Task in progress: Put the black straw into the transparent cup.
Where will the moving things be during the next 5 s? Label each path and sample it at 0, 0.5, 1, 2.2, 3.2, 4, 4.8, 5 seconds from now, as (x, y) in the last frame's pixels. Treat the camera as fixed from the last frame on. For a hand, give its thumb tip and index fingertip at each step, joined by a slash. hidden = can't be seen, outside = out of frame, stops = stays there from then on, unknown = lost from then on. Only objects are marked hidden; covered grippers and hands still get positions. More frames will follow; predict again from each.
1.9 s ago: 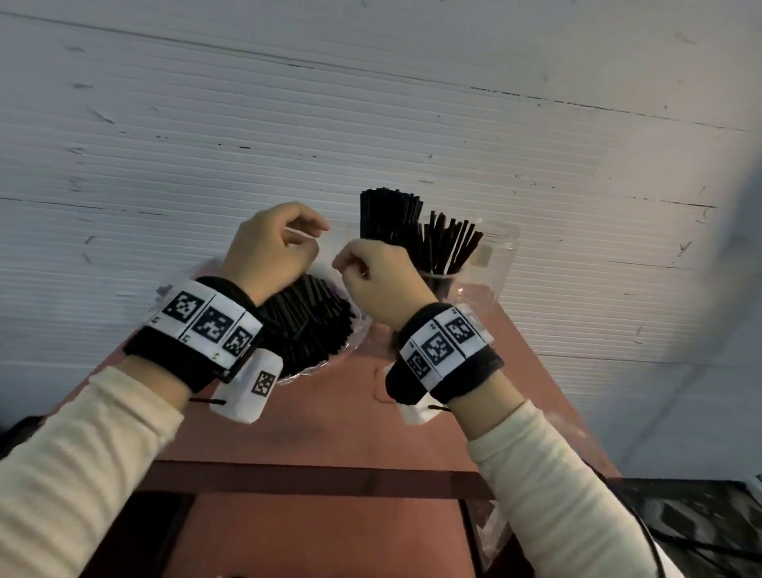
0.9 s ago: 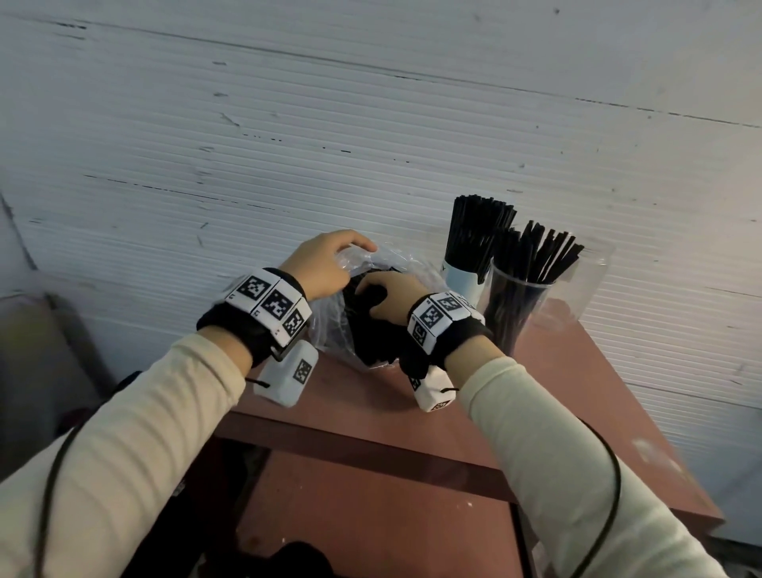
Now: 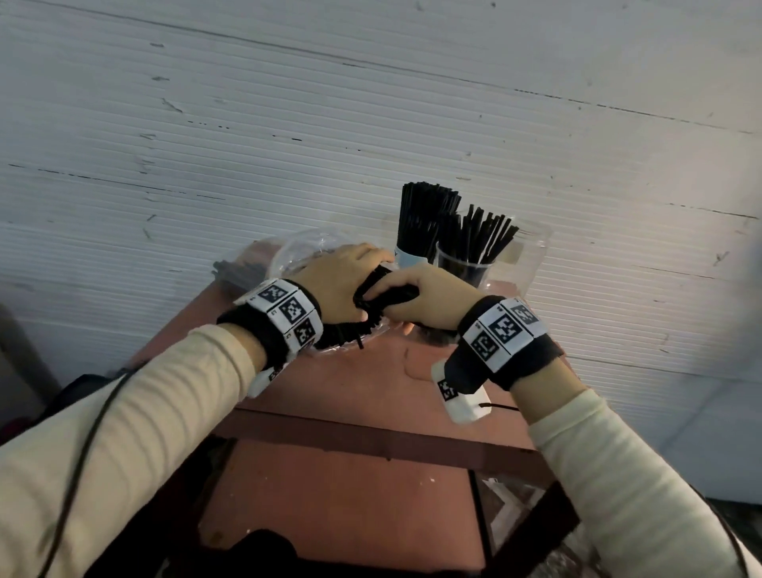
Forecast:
bunch of black straws: (380, 296) (437, 255) (443, 311) (430, 300) (533, 184) (472, 244) hidden hidden
left hand: (366, 316)/(389, 263) (454, 275)/(445, 273) (481, 318)/(477, 309) (469, 320)/(442, 338) (480, 282)/(448, 231) (474, 284)/(456, 240) (407, 256)/(414, 229) (352, 236)/(364, 224)
right hand: (387, 309)/(362, 298) (477, 204)/(470, 167) (442, 222)/(437, 230) (436, 247)/(450, 211) (519, 161)/(527, 166) (473, 185)/(492, 141) (457, 208)/(439, 196) (380, 260)/(371, 258)

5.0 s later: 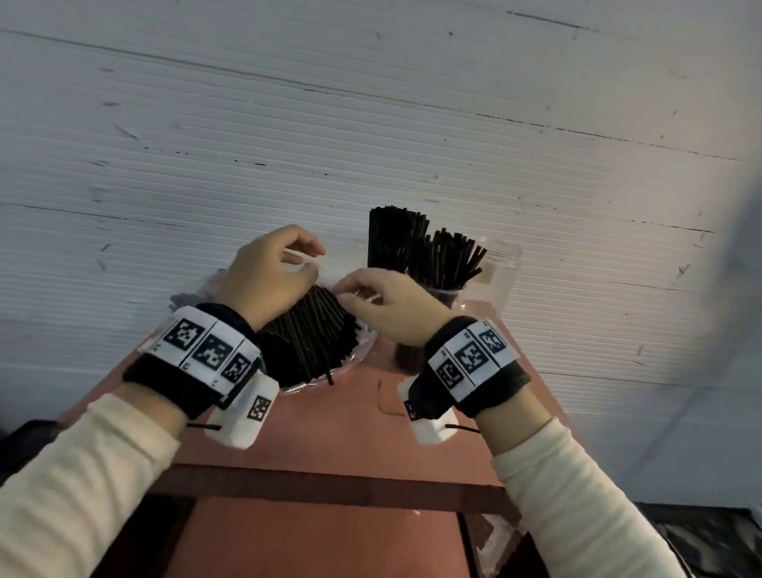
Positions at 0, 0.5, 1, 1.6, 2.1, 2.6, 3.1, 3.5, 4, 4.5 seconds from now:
bunch of black straws: hidden hidden (303, 320) (335, 323) (384, 320) (412, 312) (395, 330) (391, 335) (414, 335) (498, 222)
left hand: (315, 267)/(327, 254) (242, 311)/(280, 286) (244, 319)/(274, 280) (276, 321)/(285, 272) (376, 320)/(374, 319) (452, 332)/(437, 330) (432, 332)/(425, 342) (437, 361)/(424, 367) (456, 371)/(435, 383) (480, 316)/(412, 231)
right hand: (345, 292)/(336, 289) (277, 341)/(294, 313) (301, 341)/(290, 330) (334, 347)/(318, 332) (388, 345)/(366, 319) (424, 245)/(408, 219) (388, 288)/(387, 266) (395, 292)/(380, 276) (384, 331)/(387, 318) (479, 199)/(488, 207)

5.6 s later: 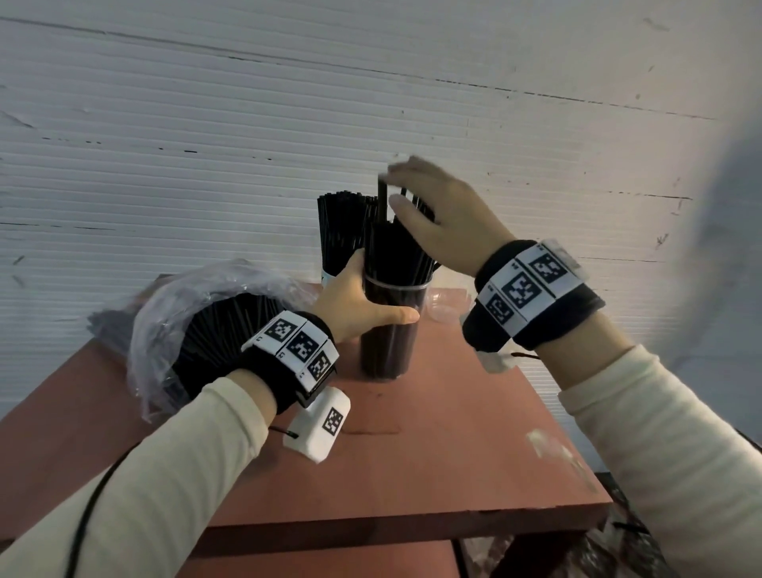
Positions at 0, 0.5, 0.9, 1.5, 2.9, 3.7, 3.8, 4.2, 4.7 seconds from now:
bunch of black straws: hidden hidden hidden hidden (287, 337) (360, 285) (373, 280) (369, 336) (345, 335)
left hand: (418, 312)/(386, 255) (421, 311)/(379, 257) (312, 281)/(328, 246) (182, 311)/(224, 298) (224, 342)/(238, 272) (375, 305)/(377, 301) (403, 314)/(403, 312) (422, 343)/(413, 342) (379, 354)/(379, 328)
right hand: (395, 195)/(381, 178) (370, 222)/(360, 205) (368, 228)/(355, 220) (221, 351)/(237, 325) (283, 359)/(261, 339) (399, 210)/(375, 170) (391, 164)/(371, 129) (359, 245)/(341, 208) (318, 279)/(308, 242)

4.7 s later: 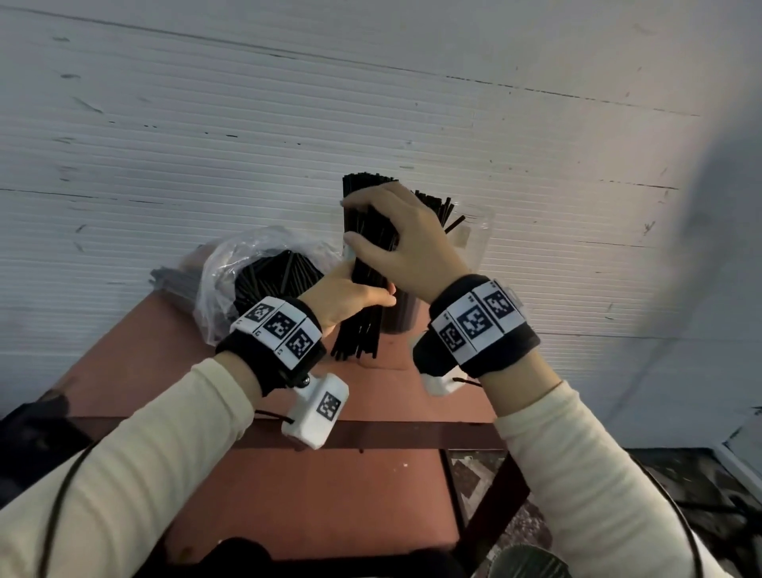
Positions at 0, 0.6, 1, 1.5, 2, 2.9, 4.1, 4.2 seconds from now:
bunch of black straws: (369, 280) (366, 293) (364, 297) (378, 296) (472, 160) (410, 204) (403, 213) (403, 213)
left hand: (394, 299)/(394, 281) (392, 329)/(387, 324) (396, 317)/(385, 336) (405, 341)/(405, 352) (441, 263)/(374, 199) (434, 265)/(398, 233) (413, 267)/(392, 231) (413, 268)/(392, 231)
right hand: (352, 231)/(345, 203) (365, 239)/(361, 221) (356, 242)/(353, 220) (346, 299)/(354, 289) (452, 133)/(461, 143) (396, 187)/(415, 166) (429, 186)/(428, 149) (422, 185)/(418, 147)

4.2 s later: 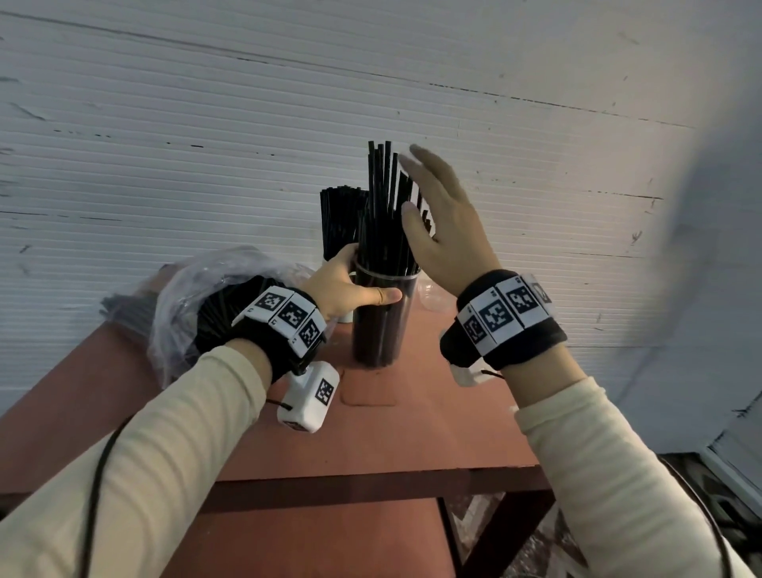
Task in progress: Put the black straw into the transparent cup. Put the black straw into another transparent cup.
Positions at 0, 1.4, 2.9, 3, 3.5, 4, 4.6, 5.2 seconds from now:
transparent plastic cup: (381, 318) (381, 318) (387, 318) (394, 315) (405, 287) (400, 276) (392, 269) (392, 269)
clear plastic jar: (437, 280) (437, 280) (437, 280) (437, 280) (437, 280) (437, 280) (454, 257) (422, 299)
bunch of black straws: (387, 231) (382, 270) hidden hidden hidden hidden hidden hidden
left hand: (399, 292)/(375, 250) (405, 293)/(379, 257) (389, 298)/(375, 259) (389, 289)/(373, 251) (371, 260)/(312, 227) (371, 267)/(342, 261) (370, 269)/(343, 257) (313, 226)/(304, 198)
right hand: (407, 203)/(403, 161) (378, 225)/(369, 208) (390, 281)/(409, 254) (394, 279)/(415, 252) (400, 252)/(423, 233) (397, 250)/(430, 223) (442, 244)/(479, 235) (413, 276)/(453, 261)

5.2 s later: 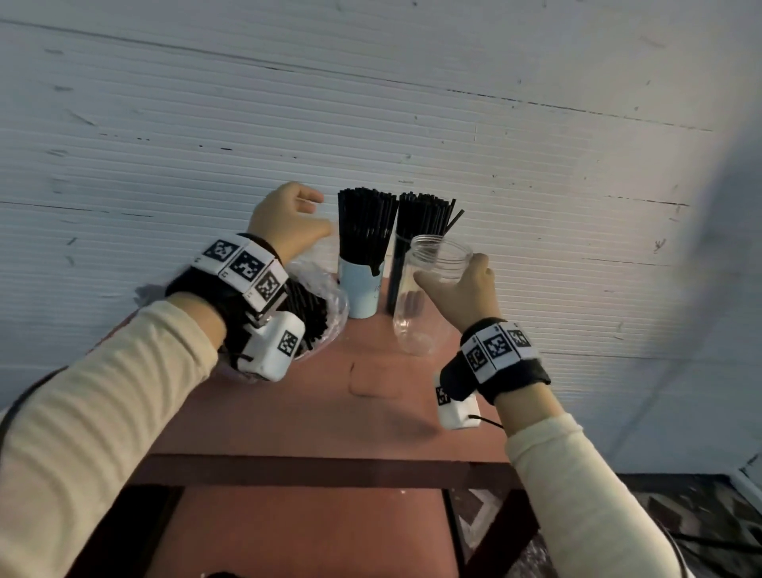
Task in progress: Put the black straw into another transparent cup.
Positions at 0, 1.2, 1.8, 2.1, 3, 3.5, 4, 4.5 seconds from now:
clear plastic jar: (427, 296) (401, 293) stops
bunch of black straws: hidden hidden (258, 310) (267, 311) (289, 300) (336, 311) (380, 247) (373, 316)
left hand: (329, 224)/(322, 198) (225, 306)/(248, 254) (180, 285)/(226, 231) (183, 294)/(231, 240) (241, 301)/(249, 256) (320, 313)/(327, 306) (414, 254)/(395, 278) (415, 313)/(415, 283)
right hand: (423, 275)/(463, 262) (255, 316)/(285, 298) (260, 328)/(251, 306) (272, 327)/(264, 314) (305, 316)/(281, 301) (342, 332)/(315, 308) (396, 169)/(394, 120) (343, 251)/(348, 221)

